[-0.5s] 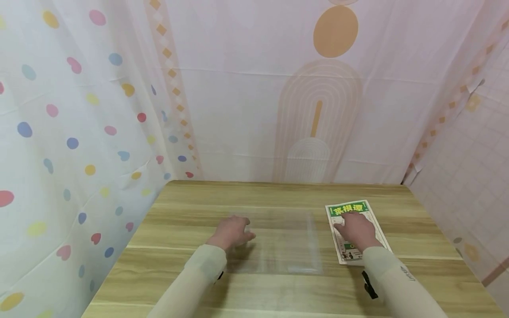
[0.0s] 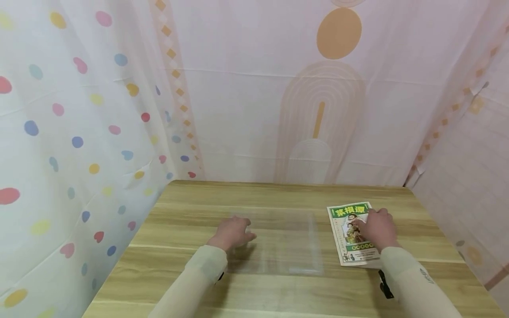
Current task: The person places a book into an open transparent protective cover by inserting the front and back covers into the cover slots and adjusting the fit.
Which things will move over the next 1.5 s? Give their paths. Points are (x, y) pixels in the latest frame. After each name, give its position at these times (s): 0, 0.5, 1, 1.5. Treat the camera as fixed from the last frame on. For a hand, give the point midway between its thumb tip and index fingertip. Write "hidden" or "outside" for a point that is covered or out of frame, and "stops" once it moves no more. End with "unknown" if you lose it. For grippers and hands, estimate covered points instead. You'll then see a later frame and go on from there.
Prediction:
right hand: (350, 222) (357, 228) (353, 228) (354, 234)

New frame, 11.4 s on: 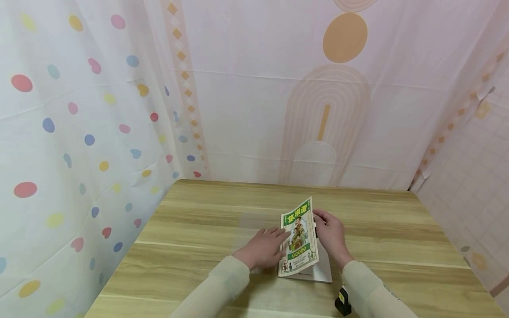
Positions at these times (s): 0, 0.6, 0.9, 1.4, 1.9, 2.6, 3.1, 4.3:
left hand: (277, 241) (281, 237) (283, 238) (284, 240) (281, 245) (266, 241) (256, 237) (246, 239)
right hand: (302, 212) (296, 212) (294, 212) (290, 214) (284, 217) (283, 221) (277, 225) (271, 229)

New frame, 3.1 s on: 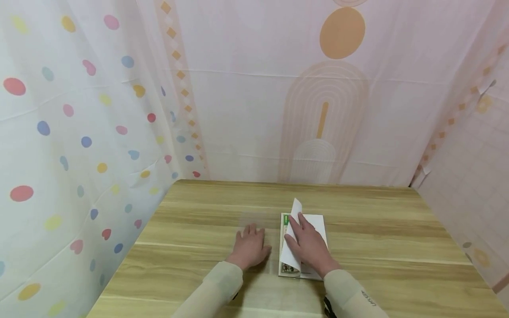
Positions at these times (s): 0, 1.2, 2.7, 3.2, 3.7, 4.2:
left hand: (255, 237) (246, 238) stops
right hand: (276, 224) (270, 229) (265, 233) unknown

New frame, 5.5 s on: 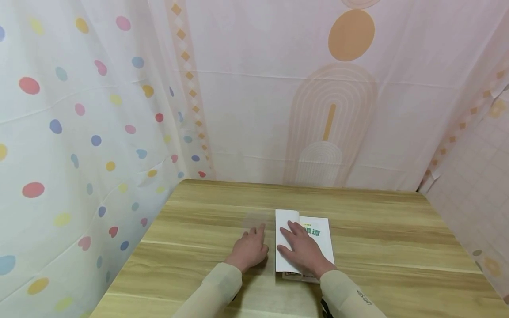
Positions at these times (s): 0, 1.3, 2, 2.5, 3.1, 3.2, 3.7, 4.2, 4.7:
transparent plastic book cover: (271, 245) (265, 244) (265, 244) stops
left hand: (252, 233) (250, 233) (251, 236) (250, 234) (250, 240) (250, 242) (250, 249) stops

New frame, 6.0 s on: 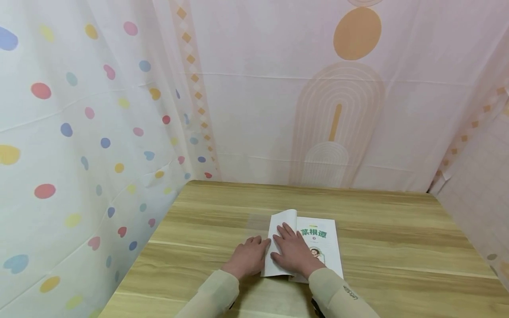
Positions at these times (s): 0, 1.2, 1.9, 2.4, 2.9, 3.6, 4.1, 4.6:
green and cream illustrated book: (301, 247) (298, 248) (299, 249) (298, 248) (298, 249) (296, 248) (292, 247) (290, 247)
transparent plastic book cover: (264, 245) (261, 245) (257, 242) (255, 242) (255, 241) (253, 241) hidden hidden
right hand: (261, 243) (270, 238) (268, 242) (267, 243) (268, 258) (265, 258) (260, 257) (265, 249)

